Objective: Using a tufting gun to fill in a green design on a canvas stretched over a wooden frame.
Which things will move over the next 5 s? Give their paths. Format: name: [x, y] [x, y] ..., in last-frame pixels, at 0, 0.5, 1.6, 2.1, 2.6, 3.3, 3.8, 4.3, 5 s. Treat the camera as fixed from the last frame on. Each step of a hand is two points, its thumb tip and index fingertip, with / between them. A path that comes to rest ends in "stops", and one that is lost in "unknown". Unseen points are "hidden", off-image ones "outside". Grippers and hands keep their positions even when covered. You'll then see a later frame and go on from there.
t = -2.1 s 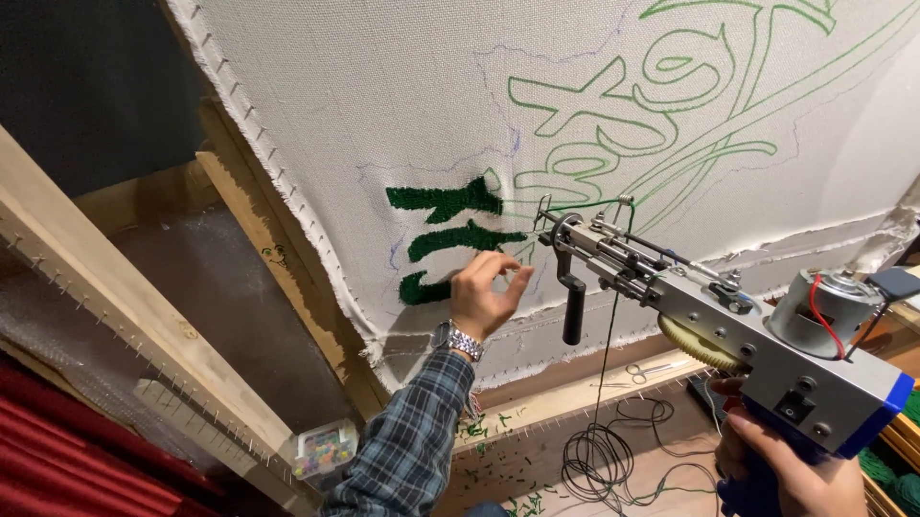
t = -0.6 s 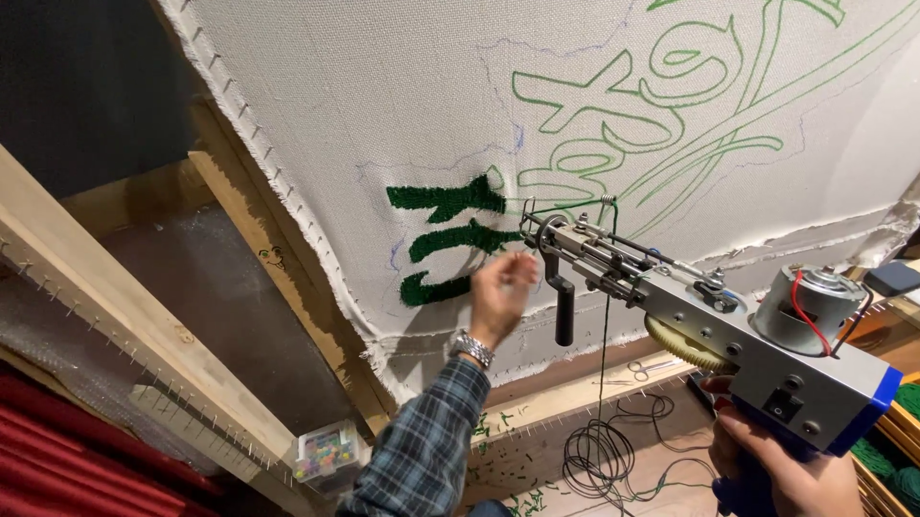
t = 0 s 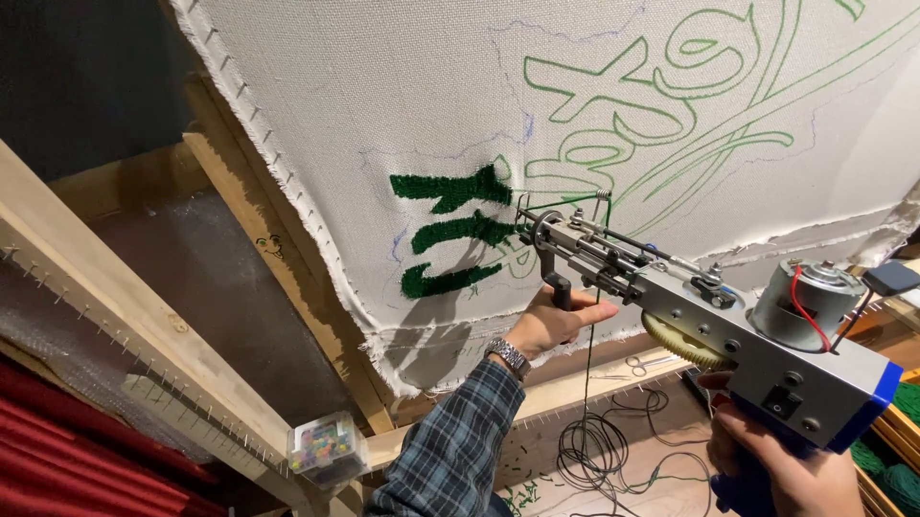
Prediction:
silver and blue tufting gun: [733, 342] [723, 333] [722, 327] [729, 332] [735, 334] [729, 327] [716, 315] [736, 331] [734, 326]
left hand: [615, 310]/[586, 329] [610, 314]/[611, 306] [605, 309]/[606, 299] [604, 313]/[606, 303] [604, 315]/[604, 305] [601, 311]/[601, 303] [596, 302]/[597, 297] [601, 310]/[598, 308] [602, 310]/[601, 304]
right hand: [720, 409]/[700, 377] [712, 400]/[691, 372] [708, 392]/[686, 369] [717, 396]/[690, 372] [722, 395]/[693, 372] [719, 395]/[715, 393] [705, 380]/[680, 361] [727, 394]/[697, 376] [722, 393]/[717, 396]

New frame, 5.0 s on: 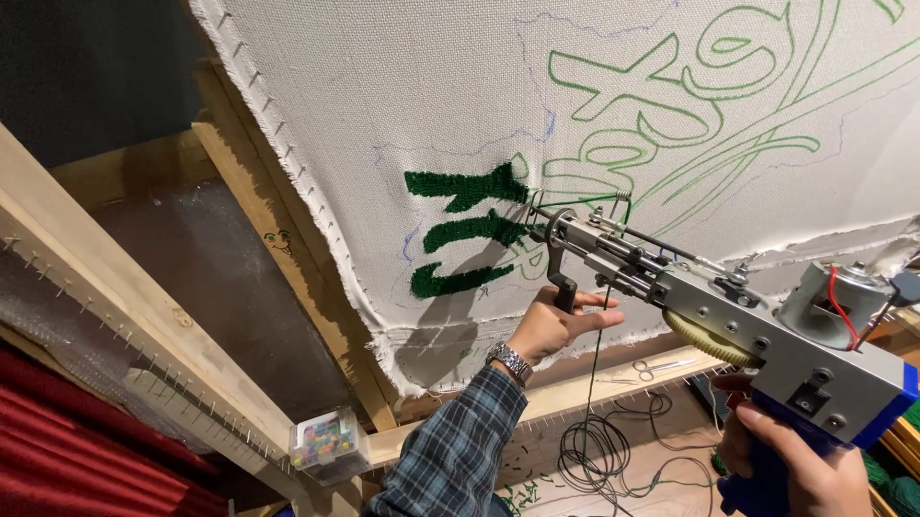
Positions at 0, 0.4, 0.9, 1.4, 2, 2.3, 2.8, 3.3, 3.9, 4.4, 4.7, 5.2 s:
silver and blue tufting gun: [758, 337] [754, 335] [717, 309] [641, 289] [634, 282] [643, 279] [640, 279] [656, 277] [769, 323] [819, 345] [801, 340] [761, 326]
left hand: [619, 317]/[617, 309] [616, 313]/[616, 308] [608, 291]/[605, 292] [570, 262]/[566, 257] [565, 257]/[558, 249] [568, 250]/[561, 244] [563, 251]/[556, 242] [574, 244]/[569, 242] [641, 288]/[620, 275] [659, 312]/[664, 312] [652, 308]/[660, 308] [641, 315]/[637, 320]
right hand: [743, 407]/[737, 409] [744, 404]/[716, 390] [705, 378]/[699, 374] [630, 350]/[633, 356] [619, 337]/[630, 378] [626, 338]/[621, 329] [622, 333]/[621, 335] [637, 337]/[634, 321] [757, 396]/[730, 371] [811, 422]/[770, 390] [792, 422]/[754, 389] [756, 403]/[729, 378]

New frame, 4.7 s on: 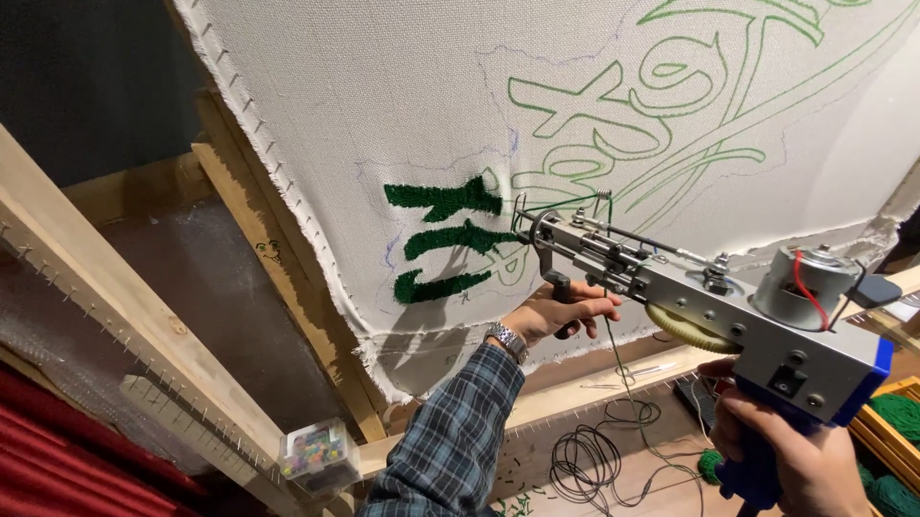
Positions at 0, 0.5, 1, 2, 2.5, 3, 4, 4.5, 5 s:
silver and blue tufting gun: [737, 326] [705, 316] [688, 308] [616, 293] [627, 283] [634, 278] [764, 342] [731, 348] [675, 340]
green yarn strand: [614, 348] [614, 348] [614, 348] [614, 348] [614, 348] [614, 348] [614, 348] [614, 348] [607, 410]
left hand: [611, 304]/[620, 306] [603, 312]/[601, 318] [594, 307]/[597, 304] [553, 270]/[547, 275] [559, 261]/[559, 259] [563, 256]/[558, 263] [635, 304]/[642, 306] [595, 317]/[600, 330] [553, 329]/[563, 344]
right hand: [730, 399]/[700, 373] [700, 384]/[679, 364] [679, 370]/[662, 357] [602, 349]/[614, 351] [611, 340]/[609, 332] [616, 335]/[609, 324] [756, 413]/[729, 385] [765, 411]/[732, 385] [629, 492]/[638, 488]

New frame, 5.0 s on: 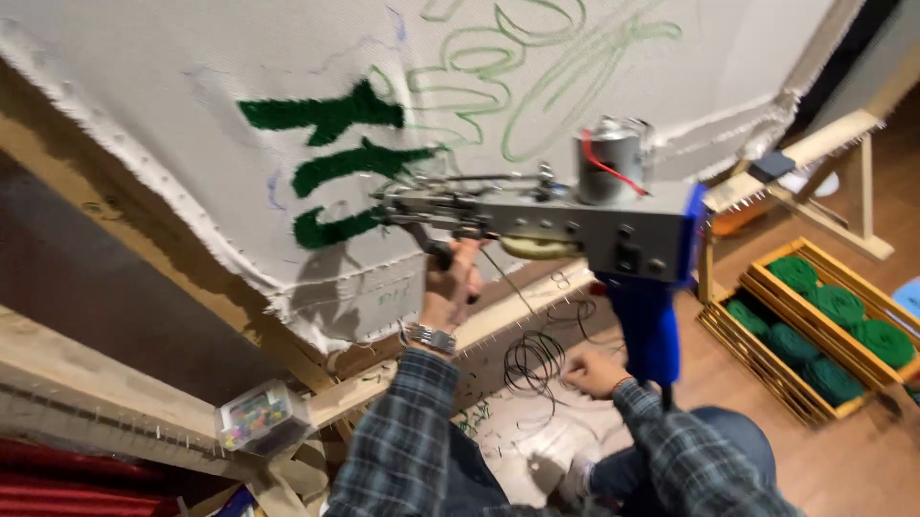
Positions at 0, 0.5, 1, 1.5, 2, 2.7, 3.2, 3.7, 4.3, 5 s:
silver and blue tufting gun: [586, 230] [561, 267] [561, 285] [560, 282] [567, 266] [605, 251] [618, 238] [632, 213] [611, 200] [544, 183]
green yarn strand: [529, 309] [669, 285] [716, 229] [746, 238] [595, 227] [431, 214] stops
left hand: [468, 239]/[481, 252] [464, 262]/[469, 276] [463, 277]/[469, 274] [462, 278]/[466, 272] [463, 268]/[465, 282] [486, 262]/[491, 274] [490, 232]/[485, 226] [495, 196]/[491, 183] [486, 189]/[480, 176] [462, 168]/[457, 167]
right hand: [561, 375]/[569, 370] [687, 288]/[677, 283] [732, 210]/[712, 205] [750, 179]/[723, 175] [668, 318]/[627, 286] [602, 307]/[604, 320] [614, 293]/[606, 287] [618, 269]/[609, 263] [596, 258]/[593, 250] [532, 250]/[529, 241]

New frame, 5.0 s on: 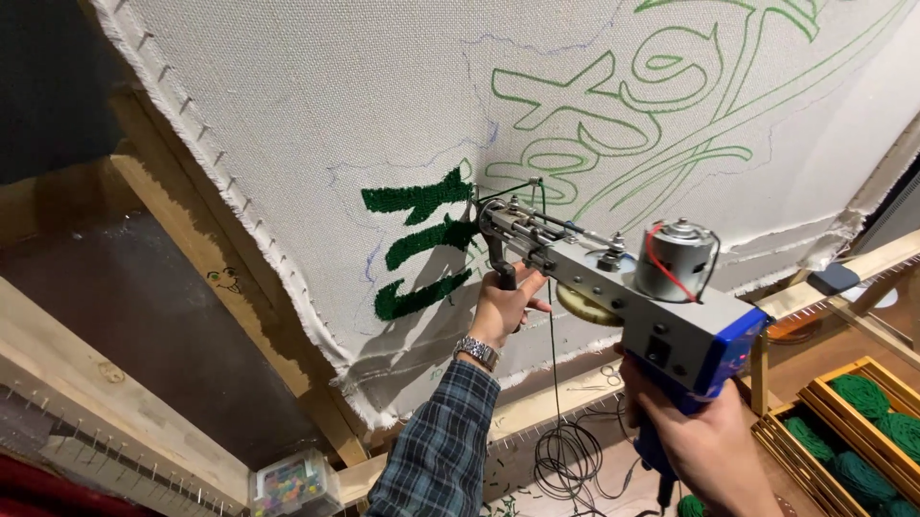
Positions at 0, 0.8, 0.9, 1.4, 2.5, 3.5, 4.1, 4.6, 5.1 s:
silver and blue tufting gun: [634, 303] [618, 298] [620, 296] [629, 293] [771, 351] [708, 337] [644, 308] [620, 298] [632, 286]
left hand: [544, 274]/[534, 269] [538, 263]/[533, 268] [537, 260]/[534, 261] [539, 260]/[528, 246] [616, 316]/[616, 307] [592, 324]/[587, 325] [565, 290]/[564, 289] [547, 273]/[543, 272] [550, 261]/[550, 261]
right hand: [630, 378]/[624, 366] [614, 381]/[619, 351] [612, 370]/[600, 345] [615, 357]/[612, 354] [758, 433]/[734, 409] [704, 410]/[693, 399] [649, 393]/[650, 373] [615, 372]/[602, 353] [617, 356]/[609, 342]

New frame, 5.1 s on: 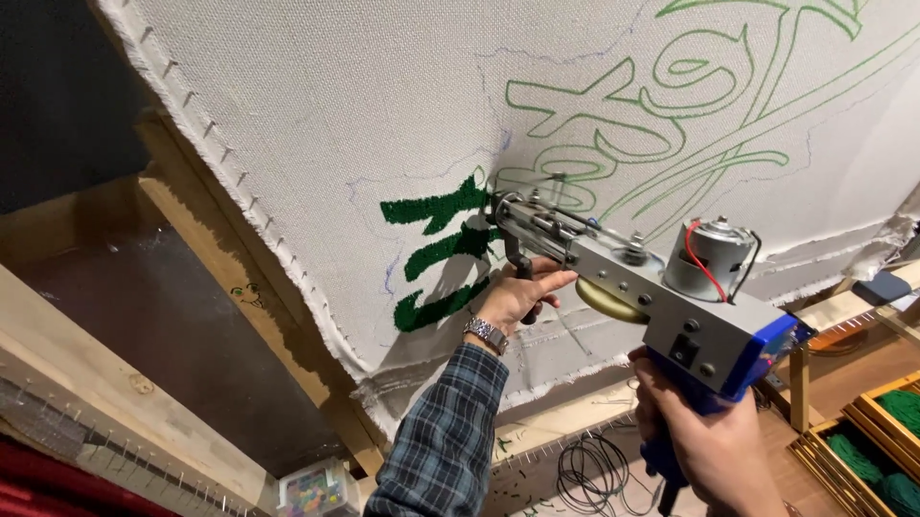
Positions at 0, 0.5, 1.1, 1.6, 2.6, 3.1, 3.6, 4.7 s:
silver and blue tufting gun: [658, 302] [684, 311] [802, 372] [762, 371] [706, 326] [654, 313] [671, 301] [780, 358]
left hand: [571, 274]/[570, 273] [585, 290]/[567, 290] [641, 327]/[646, 327] [628, 339]/[629, 339] [604, 313]/[600, 310] [568, 281]/[575, 288] [571, 270]/[576, 272] [644, 316]/[612, 299]
right hand: [642, 377]/[634, 361] [669, 389]/[667, 380] [786, 457]/[765, 444] [756, 460]/[754, 456] [696, 411]/[688, 390] [641, 383]/[634, 367] [650, 367]/[642, 359] [776, 437]/[743, 411]

